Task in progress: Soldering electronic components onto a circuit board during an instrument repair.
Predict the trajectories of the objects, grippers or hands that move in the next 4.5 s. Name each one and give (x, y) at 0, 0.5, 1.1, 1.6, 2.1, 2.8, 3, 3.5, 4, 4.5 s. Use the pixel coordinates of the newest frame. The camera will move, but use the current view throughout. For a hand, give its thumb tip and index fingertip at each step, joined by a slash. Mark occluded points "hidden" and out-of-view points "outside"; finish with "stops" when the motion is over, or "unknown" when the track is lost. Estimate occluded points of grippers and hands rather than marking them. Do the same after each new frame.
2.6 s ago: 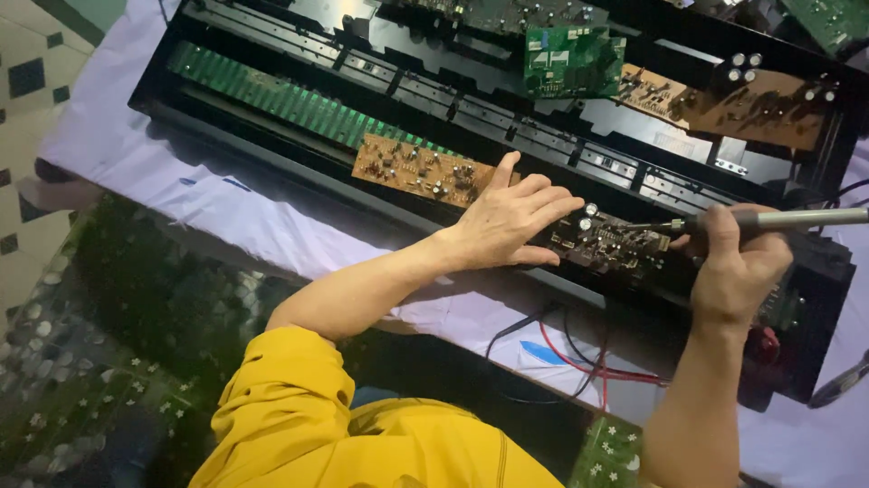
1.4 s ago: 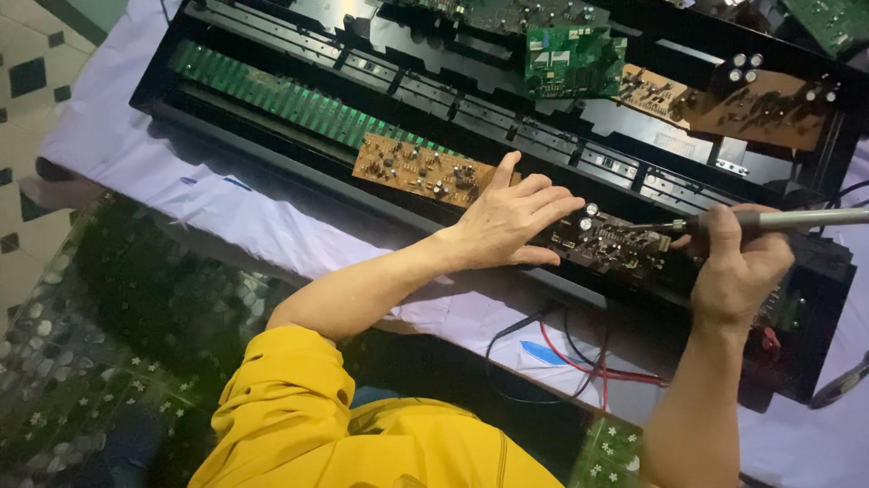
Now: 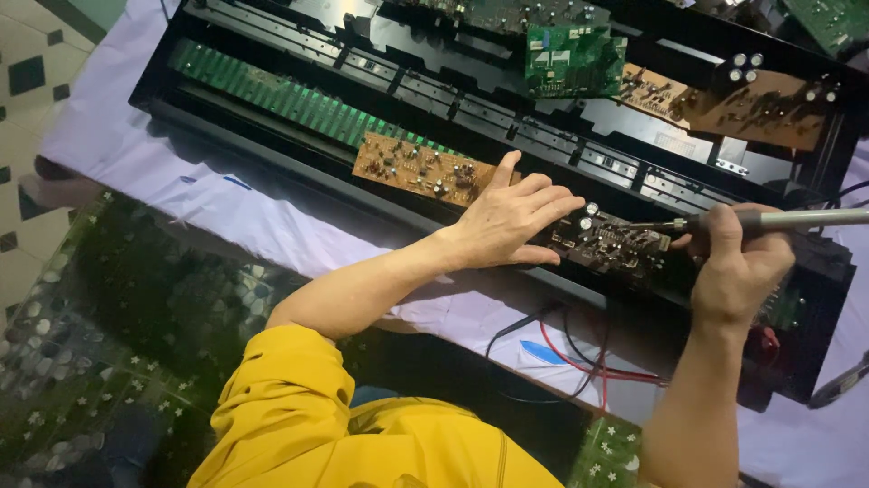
right hand: (717, 205)/(720, 219) (722, 205)/(729, 213) (723, 204)/(722, 213) (728, 203)/(725, 211) (728, 205)/(722, 212) (735, 205)/(728, 213) (733, 204)/(722, 213) (729, 207)/(725, 214) stops

